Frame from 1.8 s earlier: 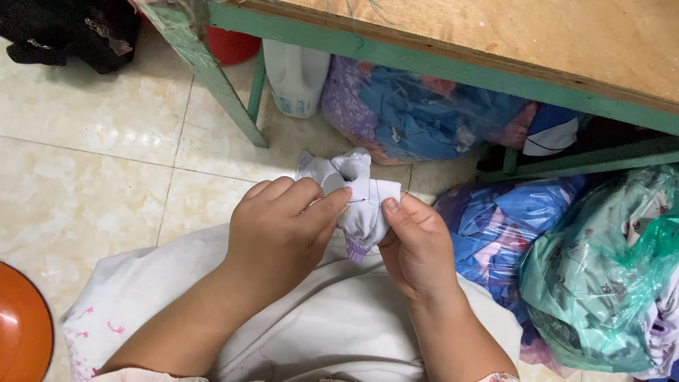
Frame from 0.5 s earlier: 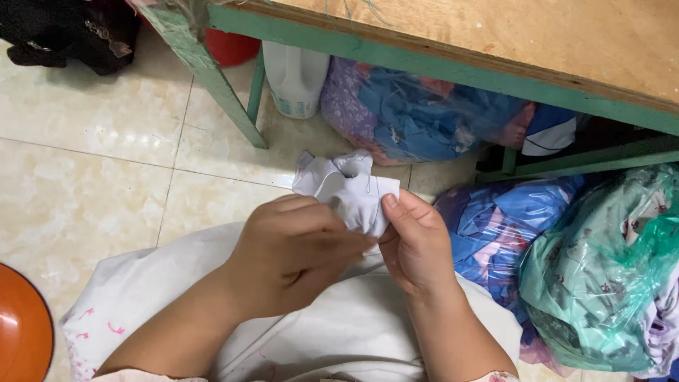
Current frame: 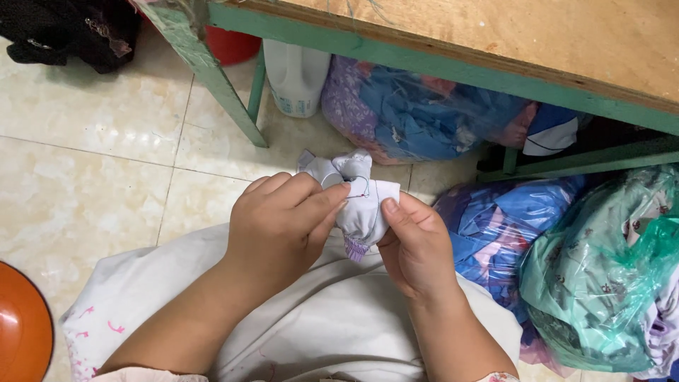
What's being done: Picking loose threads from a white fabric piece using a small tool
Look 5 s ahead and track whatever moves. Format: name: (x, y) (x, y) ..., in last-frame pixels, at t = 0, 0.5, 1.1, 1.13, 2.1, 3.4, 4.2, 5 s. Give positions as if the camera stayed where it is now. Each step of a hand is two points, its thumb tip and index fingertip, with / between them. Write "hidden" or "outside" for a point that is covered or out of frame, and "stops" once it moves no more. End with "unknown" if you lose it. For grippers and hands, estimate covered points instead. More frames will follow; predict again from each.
white fabric piece with purple trim: (358, 201) (356, 197) (357, 201) (358, 201) (358, 200) (355, 202) (352, 200) (349, 188)
small thread-picking tool: (350, 196) (350, 197) (350, 197) (350, 197) (348, 195) (348, 195) (343, 193) (358, 241)
left hand: (334, 198)/(344, 190) (347, 232)/(361, 228) (336, 202)/(348, 195) (339, 208)/(352, 200) (337, 203)/(345, 193) (335, 201)/(345, 194) (325, 196)/(336, 188) (362, 229)/(351, 222)

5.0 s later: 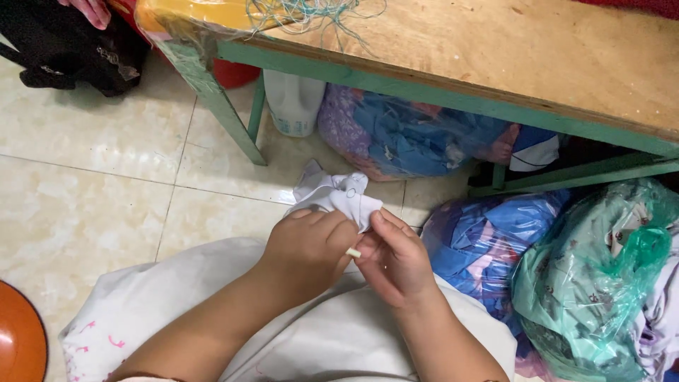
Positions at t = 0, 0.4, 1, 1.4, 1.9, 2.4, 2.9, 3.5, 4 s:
small thread-picking tool: (353, 253) (344, 273) (347, 221) (348, 220) (348, 218) (348, 216) (348, 217) (345, 213) (374, 340)
left hand: (357, 241)/(347, 235) (354, 287)/(344, 268) (323, 227)/(339, 214) (327, 224)/(341, 215) (339, 266)/(366, 265) (330, 219)/(341, 212) (330, 222)/(344, 216) (327, 215)/(337, 208) (361, 315)/(368, 320)
right hand: (374, 212)/(358, 213) (373, 216)/(354, 211) (382, 218)/(358, 206) (380, 218)/(358, 205) (378, 213)/(359, 198) (377, 216)/(356, 208) (377, 213)/(356, 202) (375, 217)/(354, 202) (376, 210)/(358, 195)

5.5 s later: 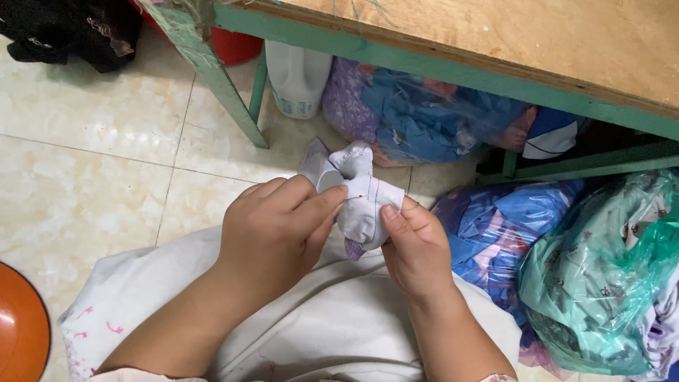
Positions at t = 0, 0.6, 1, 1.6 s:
left hand: (331, 201)/(341, 193) (358, 287)/(371, 290) (328, 200)/(339, 192) (327, 224)/(350, 221)

